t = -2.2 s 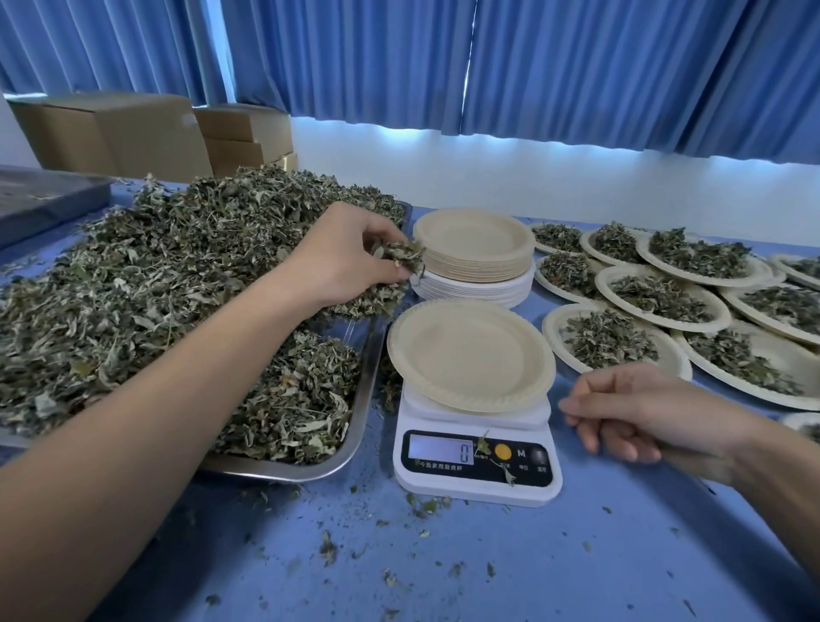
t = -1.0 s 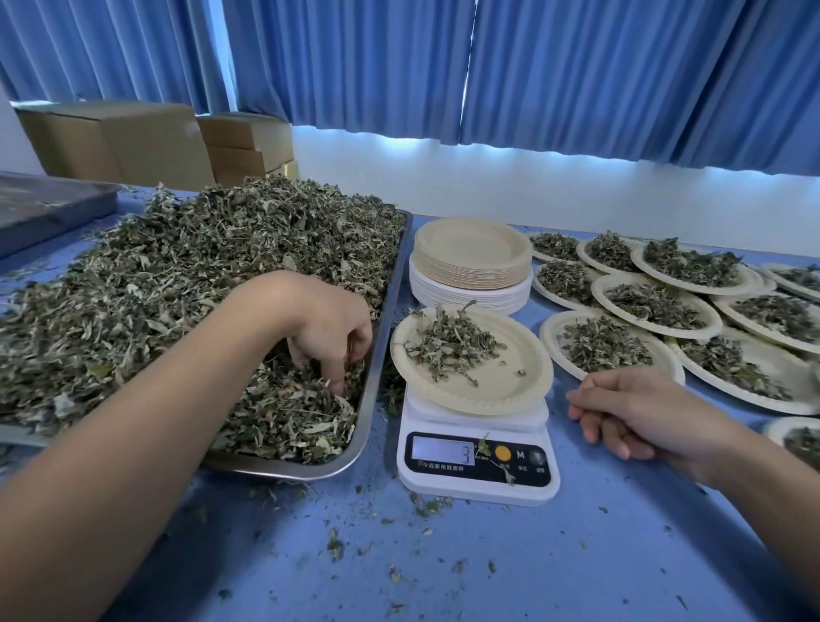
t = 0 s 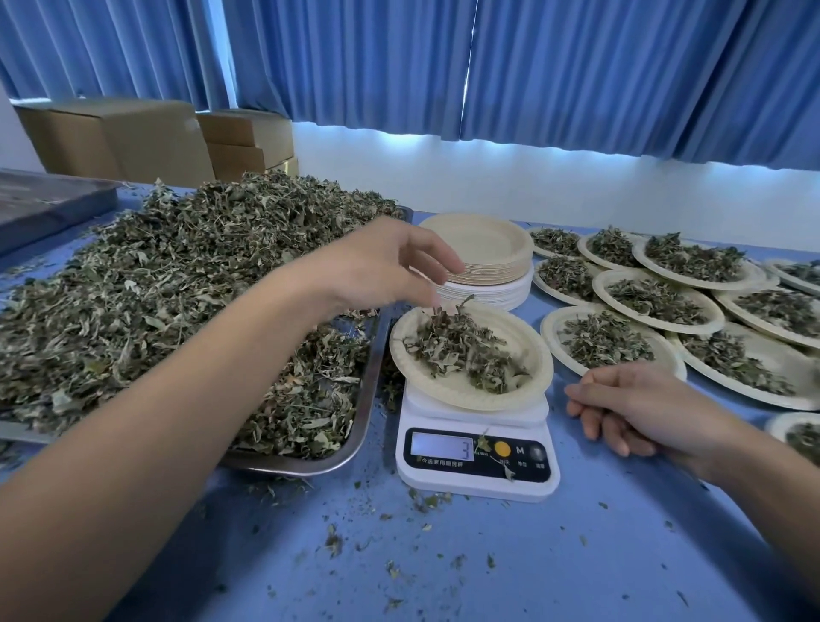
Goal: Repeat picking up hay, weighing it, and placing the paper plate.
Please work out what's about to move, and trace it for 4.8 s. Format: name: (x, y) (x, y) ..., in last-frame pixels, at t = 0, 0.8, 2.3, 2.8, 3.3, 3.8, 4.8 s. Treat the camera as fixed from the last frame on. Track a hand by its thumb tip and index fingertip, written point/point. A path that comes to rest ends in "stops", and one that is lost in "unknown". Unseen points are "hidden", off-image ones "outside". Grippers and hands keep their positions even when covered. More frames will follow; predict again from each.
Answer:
beige paper plate: (471, 355) (471, 355) (471, 355) (471, 355) (487, 357) (686, 413) (677, 471)
left hand: (435, 308)/(459, 274) (372, 316)/(377, 294) (343, 360)/(353, 359) (365, 348)/(363, 345) (443, 327)/(426, 325) (600, 379)/(588, 367) (613, 406)/(589, 397)
right hand: (564, 392)/(573, 420) (563, 387)/(573, 417) (564, 389)/(572, 419) (562, 360)/(567, 401) (558, 355)/(577, 369) (769, 402)/(814, 433) (669, 357)/(660, 383)

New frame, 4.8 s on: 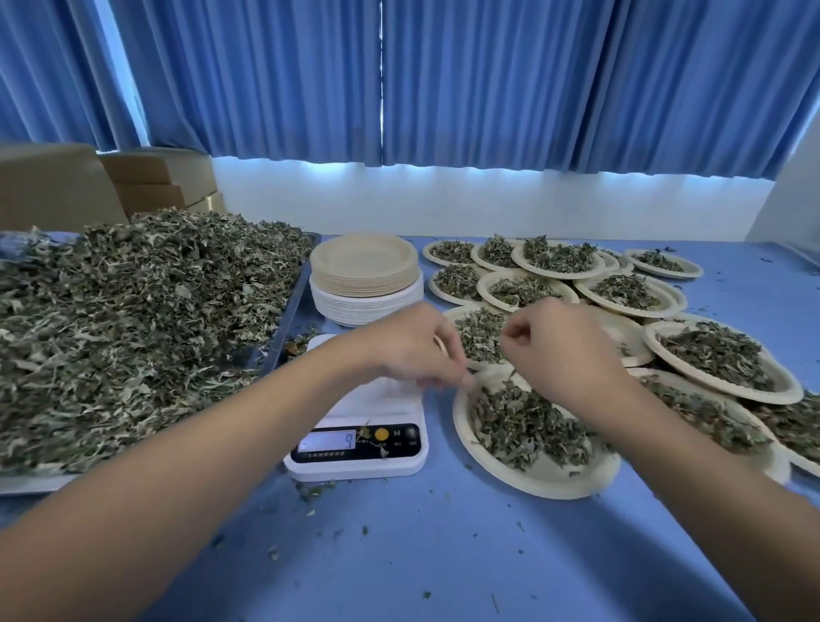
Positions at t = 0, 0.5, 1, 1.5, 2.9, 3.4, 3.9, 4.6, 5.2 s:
beige paper plate: (364, 258) (360, 249) (359, 253) (356, 252) (367, 352) stops
left hand: (469, 384)/(453, 379) (364, 278)/(372, 268) (349, 283)/(357, 274) (317, 288)/(327, 274) (232, 364)/(236, 325) (238, 356)/(282, 317) unknown
right hand: (513, 337)/(508, 359) (382, 266)/(371, 265) (367, 271)/(374, 281) (404, 263)/(387, 270) (309, 532)/(360, 536) (260, 546)/(316, 553) unknown

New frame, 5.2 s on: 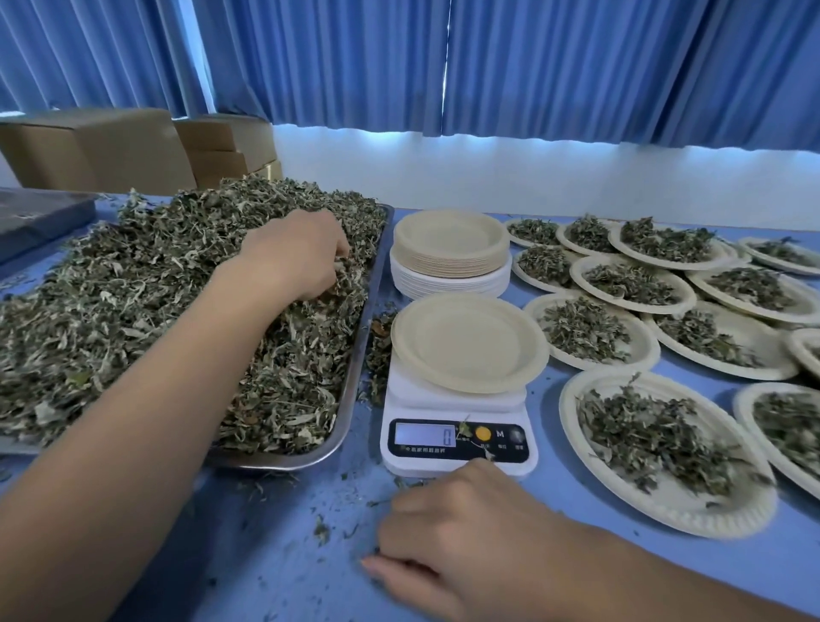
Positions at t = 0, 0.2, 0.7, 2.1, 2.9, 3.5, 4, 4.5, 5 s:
beige paper plate: (470, 341) (470, 341) (470, 341) (470, 341) (470, 341) (465, 344) (505, 319) (722, 378) (705, 379)
small bunch of dried hay: (336, 269) (361, 244) (467, 348) (467, 348) hidden hidden hidden hidden hidden
left hand: (314, 269)/(350, 244) (344, 253)/(363, 233) (375, 303)/(429, 288) (449, 337)/(468, 302) (315, 319)/(329, 317) (421, 311)/(424, 286) (440, 290)/(446, 278) (636, 342)/(629, 333) (600, 307)/(605, 306)
right hand: (365, 540)/(424, 557) (365, 540)/(424, 556) (367, 546)/(420, 559) (365, 543)/(415, 558) (364, 551)/(418, 561) (509, 307)/(527, 337) (568, 291)/(564, 294) (753, 344)/(753, 346) (689, 291)/(672, 301)

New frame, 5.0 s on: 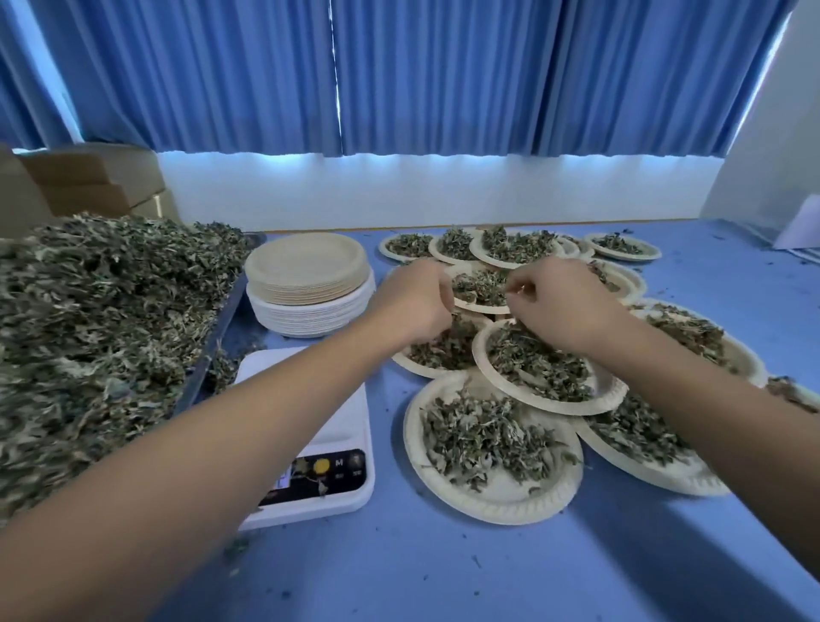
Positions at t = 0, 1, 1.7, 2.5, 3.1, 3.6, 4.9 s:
beige paper plate: (306, 260) (304, 259) (302, 258) (280, 263) (292, 390) stops
large handful of dried hay: hidden hidden hidden hidden hidden (192, 361) (302, 325)
left hand: (445, 316)/(450, 313) (302, 287)/(308, 285) (294, 278)/(308, 279) (281, 300)/(288, 298) (239, 333)/(249, 328) (177, 387)/(201, 332) (316, 343)/(313, 308)
right hand: (515, 291)/(505, 302) (301, 286)/(303, 288) (305, 267)/(307, 276) (298, 292)/(305, 299) outside outside outside

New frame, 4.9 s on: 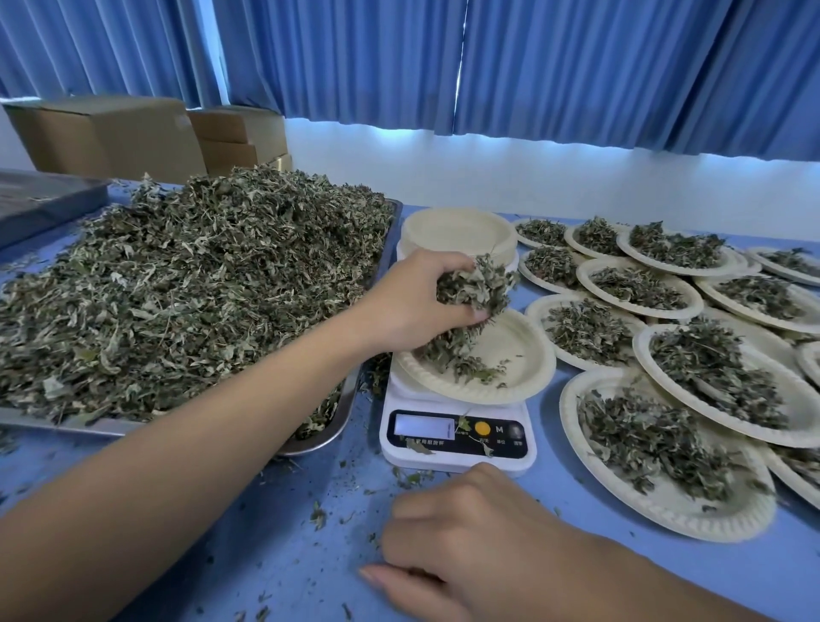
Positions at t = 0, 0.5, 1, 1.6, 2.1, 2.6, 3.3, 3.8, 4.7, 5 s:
large handful of dried hay: (471, 292) (489, 272) (466, 262) (449, 226) (476, 280) (444, 220) hidden hidden hidden hidden
pinch of dried hay: hidden hidden hidden hidden hidden hidden hidden (454, 322) (444, 289) (440, 279)
left hand: (488, 311)/(480, 277) (493, 291)/(496, 259) (473, 285)/(474, 260) (457, 235)/(444, 193) (488, 287)/(484, 274) (432, 238)/(434, 226) (350, 324)/(354, 302) (468, 337)/(462, 316) (447, 302)/(454, 291) (431, 285)/(437, 268)

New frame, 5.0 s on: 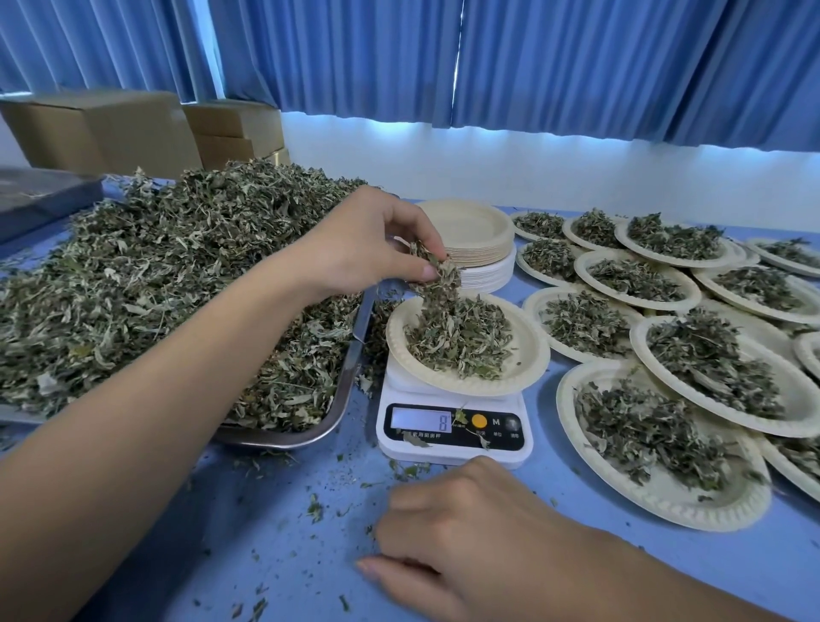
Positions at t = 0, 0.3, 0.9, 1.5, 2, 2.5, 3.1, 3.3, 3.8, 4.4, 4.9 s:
beige paper plate: (468, 344) (468, 344) (468, 344) (468, 344) (468, 344) (466, 344) (501, 308) (615, 291) outside outside outside
pinch of dried hay: (436, 272) (395, 241) hidden hidden hidden hidden hidden hidden hidden hidden hidden
left hand: (427, 278)/(433, 261) (385, 244)/(389, 229) (396, 262)/(397, 250) (412, 279)/(411, 277) (461, 308)/(459, 289) (422, 312)/(411, 299) (451, 276)/(445, 275) (532, 255)/(524, 261) (813, 252)/(782, 248) outside/(819, 276) outside
right hand: (362, 545)/(422, 551) (362, 545)/(422, 555) (361, 545)/(422, 553) (361, 545)/(419, 550) (362, 545)/(422, 551) (515, 324)/(524, 325) (572, 317)/(583, 302) (692, 310)/(692, 313) outside outside outside

